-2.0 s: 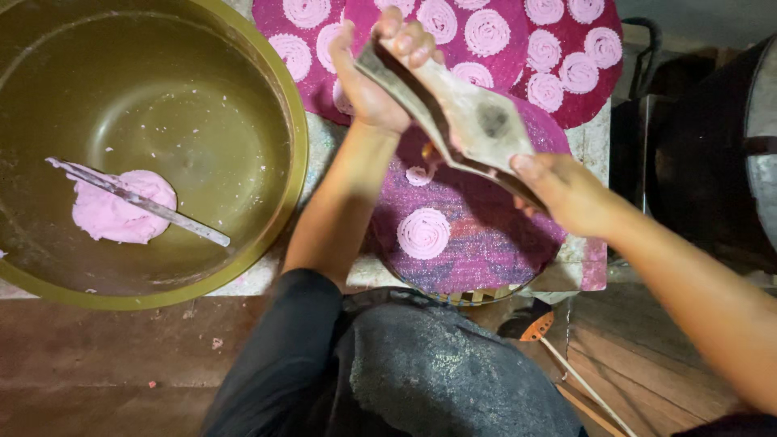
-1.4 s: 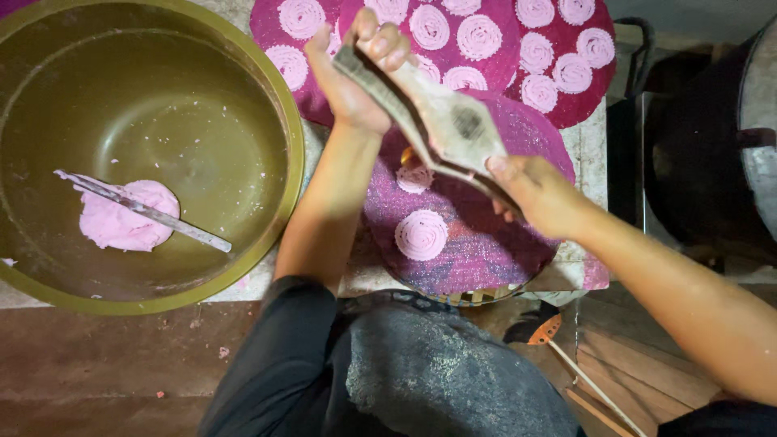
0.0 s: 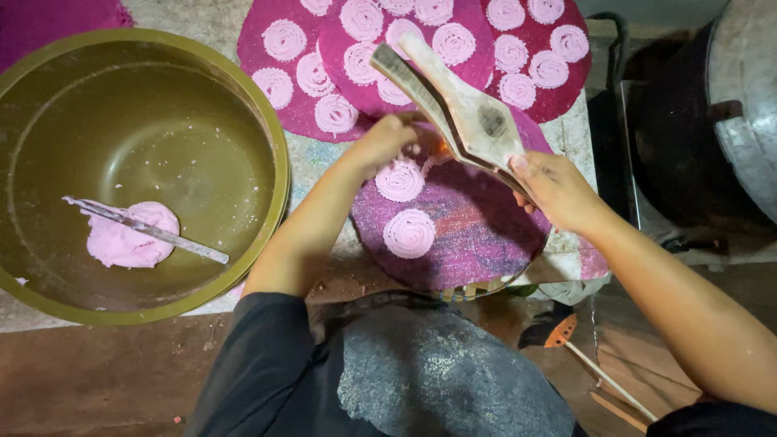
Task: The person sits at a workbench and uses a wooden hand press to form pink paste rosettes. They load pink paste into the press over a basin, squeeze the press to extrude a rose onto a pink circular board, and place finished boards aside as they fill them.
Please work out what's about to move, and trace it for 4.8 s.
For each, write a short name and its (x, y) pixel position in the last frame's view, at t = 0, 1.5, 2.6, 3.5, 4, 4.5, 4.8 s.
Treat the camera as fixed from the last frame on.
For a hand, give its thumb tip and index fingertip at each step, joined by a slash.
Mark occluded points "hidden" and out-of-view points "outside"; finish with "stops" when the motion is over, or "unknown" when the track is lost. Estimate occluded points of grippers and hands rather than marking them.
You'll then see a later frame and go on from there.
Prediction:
wooden hand press: (478, 125) (474, 146) (499, 73) (492, 88) (515, 63) (578, 85) (603, 99)
left hand: (415, 137)/(429, 126) (368, 40)/(426, 39) outside/(423, 1) outside/(413, 21) (445, 49)/(465, 80) (453, 140)/(458, 109) (320, 131)/(321, 94)
right hand: (515, 159)/(516, 192) (521, 165)/(504, 203) (540, 99)/(541, 127) (528, 110)/(524, 137) (546, 102)/(545, 133) (599, 136)/(563, 147) (609, 165)/(547, 172)

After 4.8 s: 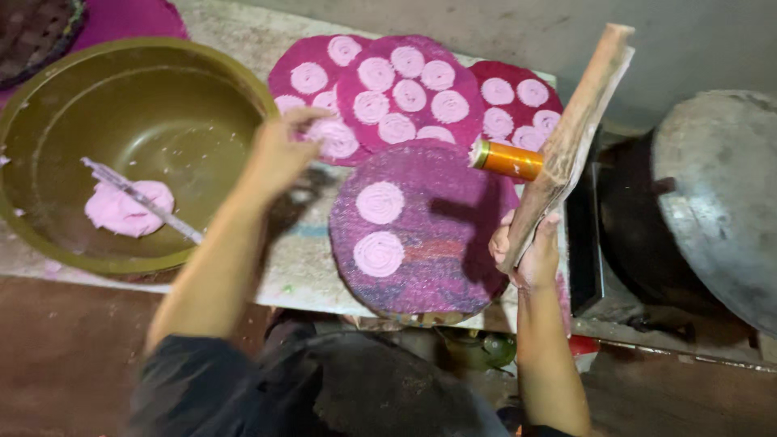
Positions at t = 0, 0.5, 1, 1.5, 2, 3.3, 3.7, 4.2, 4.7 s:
wooden hand press: (559, 164) (282, 108) (32, 284) (43, 227) (0, 165) outside outside (111, 163) (79, 136)
metal knife: (148, 203) (148, 203) (148, 203) (148, 203) hidden (155, 216) (182, 212) (106, 164) (63, 109)
left hand: (316, 149)/(323, 120) (95, 191)/(90, 155) (48, 314)/(74, 272) (36, 236)/(68, 233) (15, 222)/(57, 230) (40, 146)/outside (20, 130)/outside (119, 178)/(135, 142) (91, 163)/(93, 126)
right hand: (561, 220)/(511, 223) (298, 160)/(300, 169) (17, 274)/(98, 237) (106, 272)/(166, 250) (48, 90)/(57, 74) (191, 233)/(193, 233) (199, 226)/(207, 221) (129, 174)/(134, 163) (97, 107)/(102, 99)

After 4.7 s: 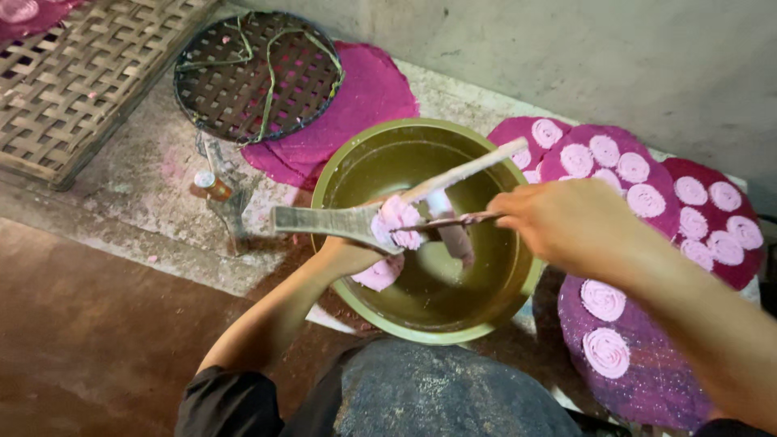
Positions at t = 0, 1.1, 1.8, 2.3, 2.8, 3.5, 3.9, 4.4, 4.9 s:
wooden hand press: (398, 218) (371, 205) (381, 196) (375, 180) (374, 169) (472, 265) (586, 381) (737, 406) outside
metal knife: (459, 221) (424, 195) (421, 210) (402, 180) (413, 215) (416, 248) (418, 264) stops
round purple mesh board: (643, 346) (643, 346) (643, 346) (643, 346) (643, 346) (643, 346) (643, 346) (643, 346) (618, 327)
left hand: (405, 242)/(408, 211) (376, 216)/(364, 164) (391, 207)/(380, 154) (386, 182)/(372, 146) (371, 168)/(342, 125) (452, 298)/(460, 270) (554, 397)/(573, 370) (688, 405)/(720, 384) (563, 254)/(567, 261)
right hand: (496, 228)/(486, 217) (490, 216)/(493, 204) (484, 221)/(475, 212) (439, 226)/(427, 189) (430, 242)/(422, 219) (595, 251)/(579, 186) outside/(673, 426) outside/(685, 426) outside

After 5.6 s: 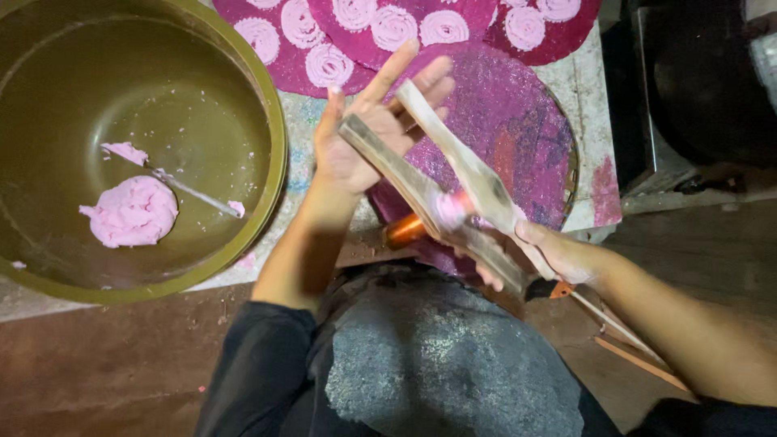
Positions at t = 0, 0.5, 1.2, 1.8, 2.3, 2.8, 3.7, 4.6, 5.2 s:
wooden hand press: (459, 206) (450, 149) (474, 132) (471, 116) (479, 129) (444, 153) (518, 120) (481, 81) (459, 63)
left hand: (328, 101)/(408, 59) (337, 64)/(348, 69) (347, 37)/(364, 48) (339, 19)/(364, 27) (357, 36)/(377, 44) (324, 52)/(342, 61) (433, 153)/(436, 134) outside outside
right hand: (523, 217)/(472, 232) (492, 172)/(487, 212) (517, 157)/(515, 196) (510, 141)/(513, 182) (522, 152)/(523, 196) (486, 173)/(491, 218) (549, 154)/(534, 183) (519, 101)/(516, 146) (500, 85)/(502, 120)

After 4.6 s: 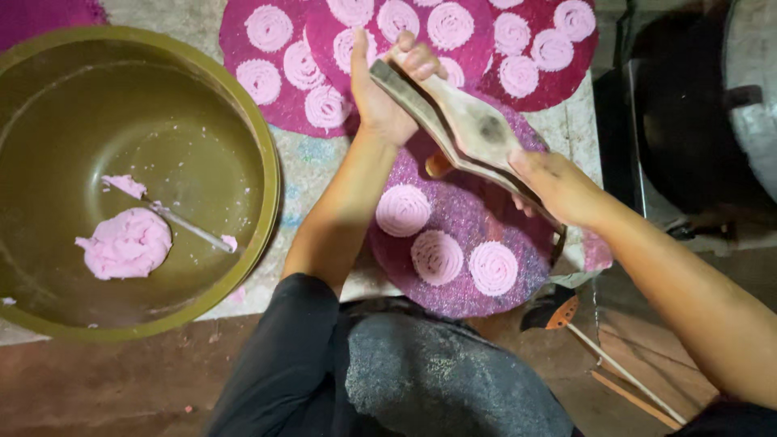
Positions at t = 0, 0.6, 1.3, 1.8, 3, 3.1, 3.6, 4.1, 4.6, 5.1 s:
wooden hand press: (476, 136) (455, 119) (500, 113) (497, 120) (532, 117) (533, 120) (519, 114) (531, 75) (546, 84) (594, 198)
left hand: (353, 27)/(402, 46) (335, 14)/(376, 39) (381, 6)/(417, 31) (383, 18)/(415, 45) (460, 109)/(482, 94) (465, 109)/(492, 79) (467, 1)/(471, 40) (458, 36)/(478, 64) (453, 102)/(453, 77) (405, 140)/(417, 108)
right hand: (512, 156)/(510, 195) (493, 142)/(496, 171) (540, 135)/(539, 173) (540, 142)/(535, 176) (568, 149)/(565, 184) (566, 153)/(563, 189) (555, 129)/(555, 172) (566, 96)/(555, 140) (572, 112)/(556, 145) (603, 239)/(557, 239)

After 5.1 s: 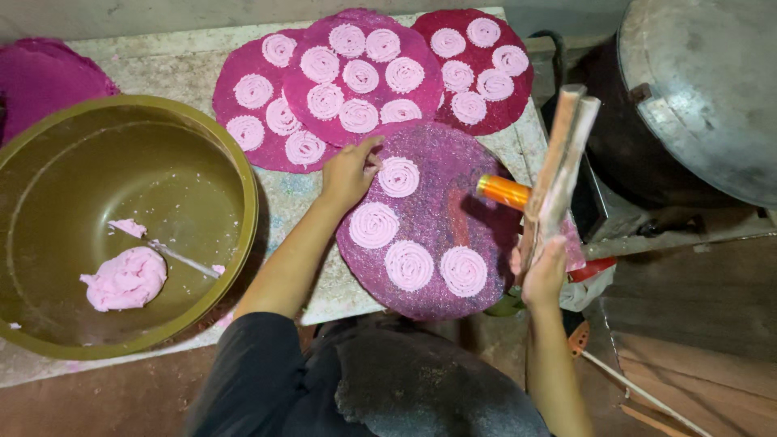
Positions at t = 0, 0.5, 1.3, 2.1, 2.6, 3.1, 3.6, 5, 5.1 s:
wooden hand press: (549, 200) (588, 221) (259, 403) (17, 242) (1, 260) (3, 259) outside (8, 229) (39, 224)
metal knife: (170, 251) (170, 251) (170, 251) (170, 251) (199, 218) (159, 258) (105, 262) outside outside
round purple mesh board: (427, 221) (428, 219) (418, 205) stops
left hand: (374, 169)/(380, 141) (364, 182)/(374, 171) (246, 426)/(268, 373) (55, 270)/(53, 250) (43, 258)/(11, 247) (41, 256)/(14, 243) (30, 245)/outside (30, 239)/outside (54, 231)/(38, 201)
right hand: (564, 236)/(524, 244) (598, 266)/(552, 257) (291, 396)/(307, 343) (179, 239)/(188, 217) (220, 223)/(215, 220) (186, 261)/(177, 257) (133, 269)/(136, 262) (71, 202)/(53, 197) (53, 220)/(46, 215)

